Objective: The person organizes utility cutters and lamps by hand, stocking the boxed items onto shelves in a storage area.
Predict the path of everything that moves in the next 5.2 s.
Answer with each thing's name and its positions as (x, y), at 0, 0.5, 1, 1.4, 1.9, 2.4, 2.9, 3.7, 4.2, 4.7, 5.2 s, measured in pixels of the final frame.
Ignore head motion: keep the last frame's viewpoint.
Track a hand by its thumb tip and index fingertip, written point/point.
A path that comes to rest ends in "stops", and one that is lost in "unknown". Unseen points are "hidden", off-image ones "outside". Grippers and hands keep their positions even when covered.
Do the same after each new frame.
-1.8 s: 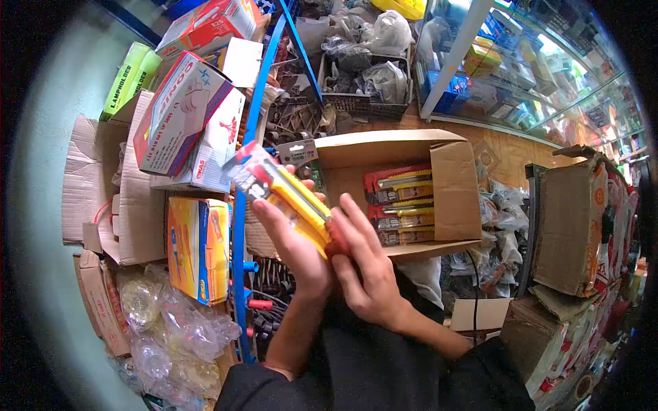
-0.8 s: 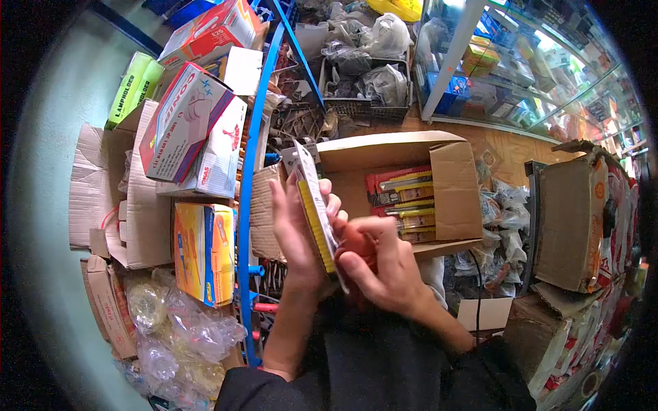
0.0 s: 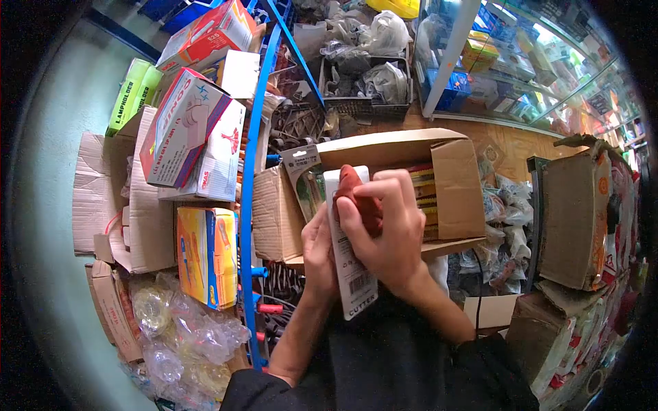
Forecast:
yellow utility cutter in red blister pack: (350, 245) (341, 246) (343, 235) (330, 235) (341, 221) (350, 223) (364, 228) (386, 201) (385, 204) (371, 218) (347, 242)
reddish-orange cloth: (359, 200) (349, 194) (355, 194) (346, 195) (419, 225) (401, 232) (429, 195) (468, 163) (463, 162) (438, 196) (418, 219)
left hand: (319, 205)/(348, 185) (329, 204)/(330, 170) (318, 222)/(328, 190) (297, 220)/(329, 176) (304, 192)/(328, 180) (329, 193)/(352, 188) (339, 206)/(366, 209) (341, 223)/(367, 235) (352, 232)/(373, 239) (347, 223)/(368, 220) (340, 212)/(362, 206)
right hand: (339, 201)/(360, 195) (332, 202)/(351, 189) (354, 171)/(365, 166) (348, 170)/(356, 164) (415, 191)/(411, 171) (373, 221)/(380, 212) (397, 174)/(398, 161) (453, 116)/(447, 106) (448, 115)/(443, 102) (408, 169)/(404, 151) (390, 206)/(378, 182)

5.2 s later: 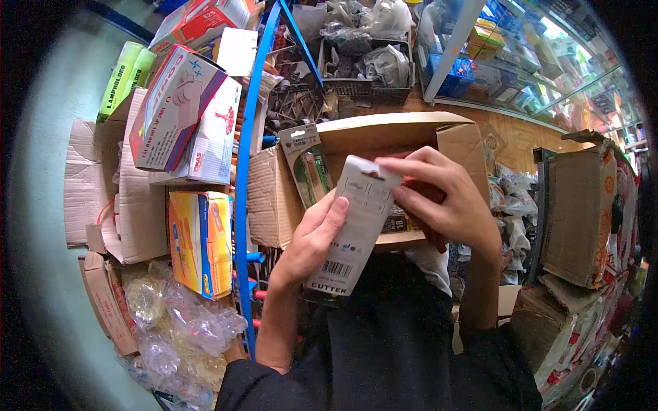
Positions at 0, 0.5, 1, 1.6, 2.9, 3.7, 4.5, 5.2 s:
yellow utility cutter in red blister pack: (351, 228) (350, 224) (345, 217) (313, 187) (327, 200) (357, 219) (372, 223) (361, 221)
reddish-orange cloth: (427, 206) (404, 221) (404, 218) (328, 253) (356, 227) (371, 195) (397, 173) (370, 172)
left hand: (344, 196)/(366, 189) (323, 173)/(359, 170) (312, 197)/(358, 196) (283, 185)/(319, 173) (295, 193)/(332, 182) (332, 193)/(362, 177) (356, 208)/(369, 181) (337, 192)/(355, 167)
right hand: (398, 190)/(385, 164) (374, 213)/(376, 203) (373, 204)/(380, 197) (320, 270)/(335, 262) (344, 240)/(360, 235) (353, 201)/(371, 200) (383, 144)/(394, 148) (355, 176)/(373, 169)

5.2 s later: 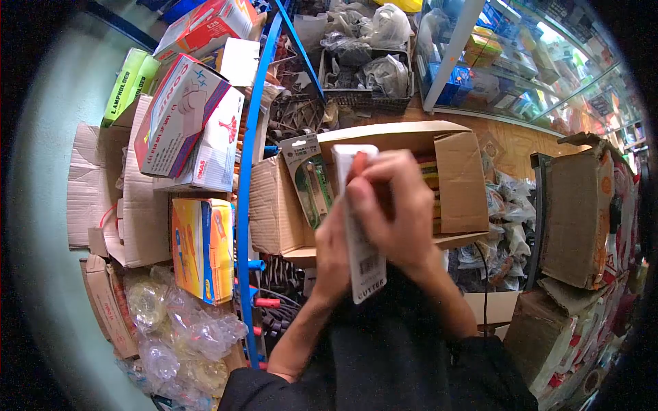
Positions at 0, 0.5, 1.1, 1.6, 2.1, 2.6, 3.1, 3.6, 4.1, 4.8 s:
yellow utility cutter in red blister pack: (360, 228) (307, 195) (295, 204) (337, 197) (359, 251) (286, 239) (310, 229) (363, 180) (353, 177) (353, 177)
reddish-orange cloth: (368, 180) (328, 251) (377, 228) (390, 245) (366, 193) (326, 252) (358, 244) (439, 222) (443, 220) (464, 221)
left hand: (337, 200)/(354, 176) (286, 194)/(302, 176) (269, 207)/(291, 186) (278, 192)/(314, 175) (340, 219)/(373, 209) (254, 235)/(273, 192) (269, 227)/(318, 179) (348, 166)/(349, 160) (340, 172)/(337, 142) (401, 186)/(406, 161)
right hand: (354, 184)/(371, 177) (320, 268)/(336, 257) (376, 220)/(384, 222) (365, 244)/(369, 225) (362, 193)/(374, 185) (318, 262)/(329, 240) (350, 254)/(364, 236) (437, 207)/(440, 207) (439, 205)/(444, 205) (472, 202)/(471, 201)

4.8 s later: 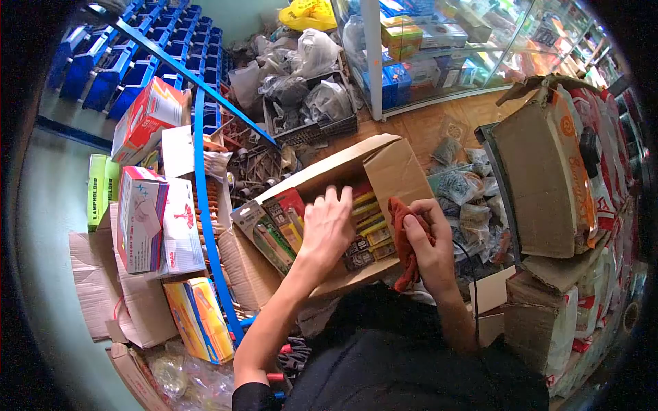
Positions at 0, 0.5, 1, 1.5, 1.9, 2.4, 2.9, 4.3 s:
yellow utility cutter in red blister pack: (358, 200) (308, 243) (246, 269) (258, 258) (284, 268) (278, 269) (324, 285) (307, 288)
reddish-orange cloth: (405, 238) (391, 248) (346, 313) (322, 324) (289, 302) (283, 310) (308, 229) (280, 273)
left hand: (348, 217)/(343, 192) (284, 264)/(289, 236) (231, 279)/(235, 286) (227, 269)/(253, 244) (252, 267)/(282, 248) (246, 264)/(276, 248) (299, 276)/(308, 246) (278, 275)/(291, 248)
right hand: (406, 217)/(408, 215) (378, 237)/(379, 203) (338, 313)/(313, 296) (305, 307)/(293, 300) (283, 315)/(287, 292) (280, 314)/(282, 303) (287, 228)/(301, 216) (271, 290)/(271, 268)

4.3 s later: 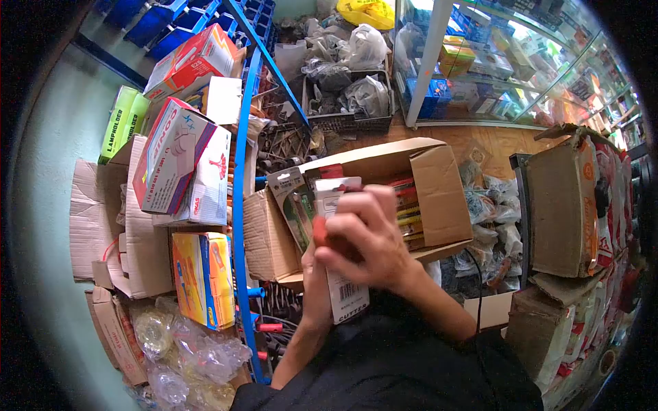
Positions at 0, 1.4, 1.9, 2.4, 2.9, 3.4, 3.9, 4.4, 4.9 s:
yellow utility cutter in red blister pack: (343, 262) (266, 220) (266, 226) (291, 217) (319, 213) (346, 241) (349, 245) (325, 218) (340, 220)
reddish-orange cloth: (333, 238) (326, 262) (359, 249) (378, 249) (348, 256) (370, 220) (365, 217) (340, 231) (352, 229)
left hand: (320, 243)/(334, 220) (246, 253)/(236, 216) (235, 242)/(249, 211) (261, 222)/(280, 195) (313, 208)/(324, 183) (337, 219)/(354, 205) (331, 219)/(353, 203) (319, 213)/(335, 196) (326, 212)/(348, 209)
right hand: (317, 254)/(326, 231) (312, 264)/(326, 252) (339, 256)/(352, 237) (359, 253)/(362, 239) (333, 262)/(346, 246) (351, 216)/(361, 200) (353, 230)/(360, 189) (341, 253)/(336, 206) (351, 252)/(356, 202)

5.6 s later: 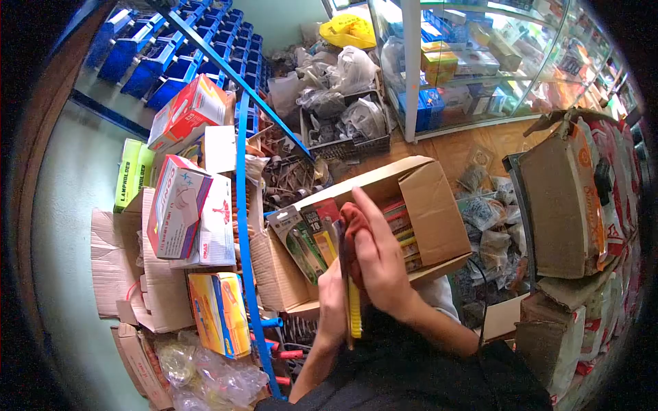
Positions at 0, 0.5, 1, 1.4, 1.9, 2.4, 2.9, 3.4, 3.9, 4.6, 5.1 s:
yellow utility cutter in red blister pack: (349, 283) (353, 292) (358, 278) (356, 278) (355, 271) (340, 257) (303, 240) (288, 245) (291, 249) (312, 253) (304, 259)
reddish-orange cloth: (355, 236) (370, 237) (397, 229) (396, 229) (386, 234) (359, 243) (334, 269) (345, 273) (357, 270) (323, 308) (315, 302)
left hand: (333, 260)/(358, 248) (346, 275)/(368, 263) (342, 268)/(371, 275) (341, 266)/(361, 273) (333, 252)/(358, 267) (323, 252)/(350, 265) (278, 242)/(312, 219) (246, 239)/(271, 208) (249, 252)/(267, 218) (268, 257)/(300, 234) (286, 265)/(318, 253)
right hand: (358, 233)/(358, 194) (371, 239)/(370, 197) (401, 211)/(403, 196) (385, 234)/(396, 215) (375, 241)/(383, 220) (350, 252)/(361, 228) (334, 295)/(338, 282) (338, 294)/(347, 279) (346, 283)/(354, 271) (315, 335)/(321, 314) (312, 325)/(318, 311)

